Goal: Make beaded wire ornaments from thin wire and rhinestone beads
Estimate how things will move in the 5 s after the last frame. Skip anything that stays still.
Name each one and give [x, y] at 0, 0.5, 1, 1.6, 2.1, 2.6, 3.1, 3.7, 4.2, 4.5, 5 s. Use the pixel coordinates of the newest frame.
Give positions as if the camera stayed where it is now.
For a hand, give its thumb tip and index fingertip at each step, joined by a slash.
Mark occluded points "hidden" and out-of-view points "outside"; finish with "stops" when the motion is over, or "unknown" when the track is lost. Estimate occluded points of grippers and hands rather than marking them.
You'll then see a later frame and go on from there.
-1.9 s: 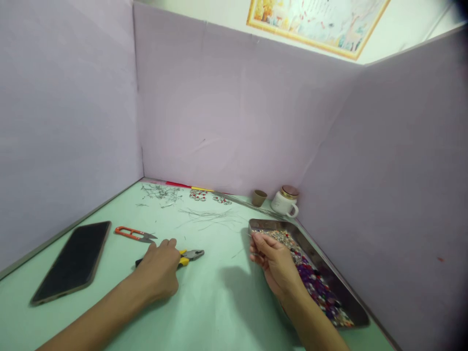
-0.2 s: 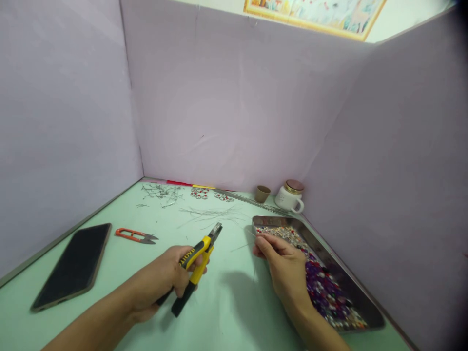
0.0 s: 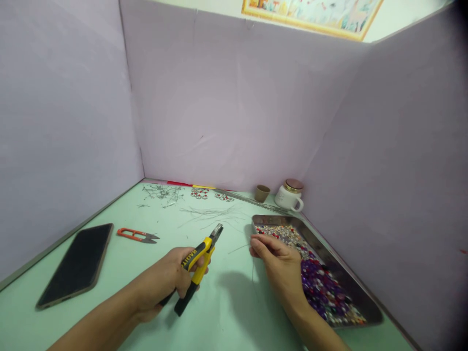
yellow and black pliers: [198, 261] [194, 259] [181, 249] [210, 267] [216, 278] [214, 272] [183, 237] [227, 293] [227, 283] [223, 279] [216, 272]
thin silver wire: [251, 244] [246, 249] [259, 242] [252, 252] [251, 250] [250, 252] [260, 236] [260, 236] [254, 242] [252, 245] [248, 250]
left hand: [187, 293]/[200, 270] [187, 288]/[200, 272] [175, 274]/[186, 255] [204, 300]/[217, 277] [199, 318]/[217, 295] [197, 300]/[216, 282] [179, 262]/[193, 241] [206, 342]/[219, 317] [211, 329]/[226, 302] [204, 315]/[221, 297] [195, 304]/[217, 289]
right hand: [253, 239]/[251, 238] [247, 246]/[244, 248] [261, 237]/[261, 234] [253, 244]/[253, 246] [253, 243]/[252, 242] [253, 244]/[253, 245] [263, 236]/[262, 235] [262, 239]/[267, 238] [258, 241]/[266, 239] [256, 242]/[260, 237] [249, 248]/[248, 252]

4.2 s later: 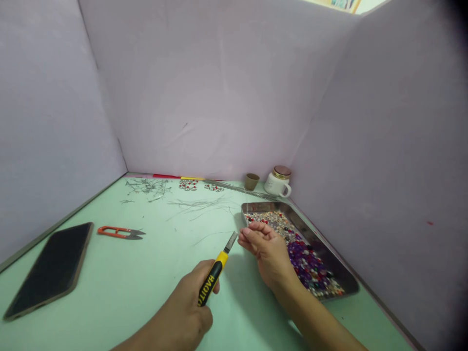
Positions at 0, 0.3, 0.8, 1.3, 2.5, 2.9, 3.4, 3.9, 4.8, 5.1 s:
yellow and black pliers: [214, 274] [210, 270] [202, 264] [203, 264] [185, 244] [200, 267] [195, 268] [164, 236] [189, 266] [160, 233]
thin silver wire: [241, 231] [239, 234] [236, 239] [238, 238] [252, 229] [243, 232] [238, 237] [247, 233] [238, 238] [245, 236]
left hand: [197, 321]/[213, 293] [191, 308]/[208, 288] [181, 298]/[203, 281] [181, 301]/[199, 284] [176, 290]/[192, 263] [191, 310]/[207, 284] [186, 306]/[209, 271] [167, 262]/[179, 241] [177, 302]/[199, 281] [159, 259]/[169, 244]
right hand: [244, 229]/[253, 227] [242, 231]/[248, 225] [235, 237]/[236, 241] [238, 236]/[238, 241] [253, 225]/[253, 230] [244, 232]/[243, 236] [239, 240]/[237, 241] [247, 235]/[246, 238] [241, 242]/[237, 243] [243, 238]/[242, 244]

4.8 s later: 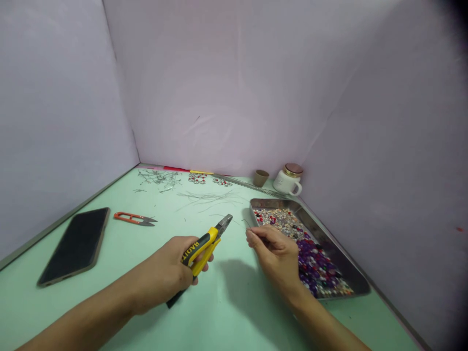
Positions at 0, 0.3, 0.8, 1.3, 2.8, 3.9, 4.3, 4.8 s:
yellow and black pliers: [200, 252] [173, 220] [206, 254] [187, 246] [186, 250] [185, 251] [184, 251] [187, 255]
thin silver wire: [247, 230] [254, 228] [248, 229] [224, 222] [221, 229] [223, 229] [222, 226] [220, 224]
left hand: [189, 283]/[209, 266] [171, 243]/[181, 231] [189, 285]/[203, 265] [169, 272]/[187, 257] [169, 271]/[189, 262] unknown
right hand: [250, 234]/[246, 235] [253, 231]/[251, 236] [251, 228]/[251, 229] [226, 221]/[225, 224] [219, 228]/[219, 233] [220, 229]/[219, 236] [223, 226]/[221, 232] [217, 229]/[214, 237]

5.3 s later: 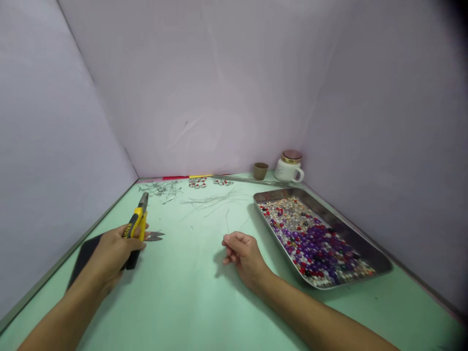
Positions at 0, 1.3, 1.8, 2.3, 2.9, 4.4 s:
yellow and black pliers: [135, 226] [198, 257] stops
thin silver wire: [227, 228] hidden hidden [209, 276] [214, 269] [271, 299]

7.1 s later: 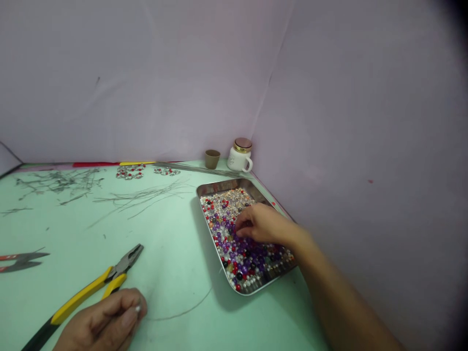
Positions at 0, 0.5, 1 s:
right hand: [241, 236]/[236, 234] [249, 235]/[241, 238] [244, 245]/[236, 246]

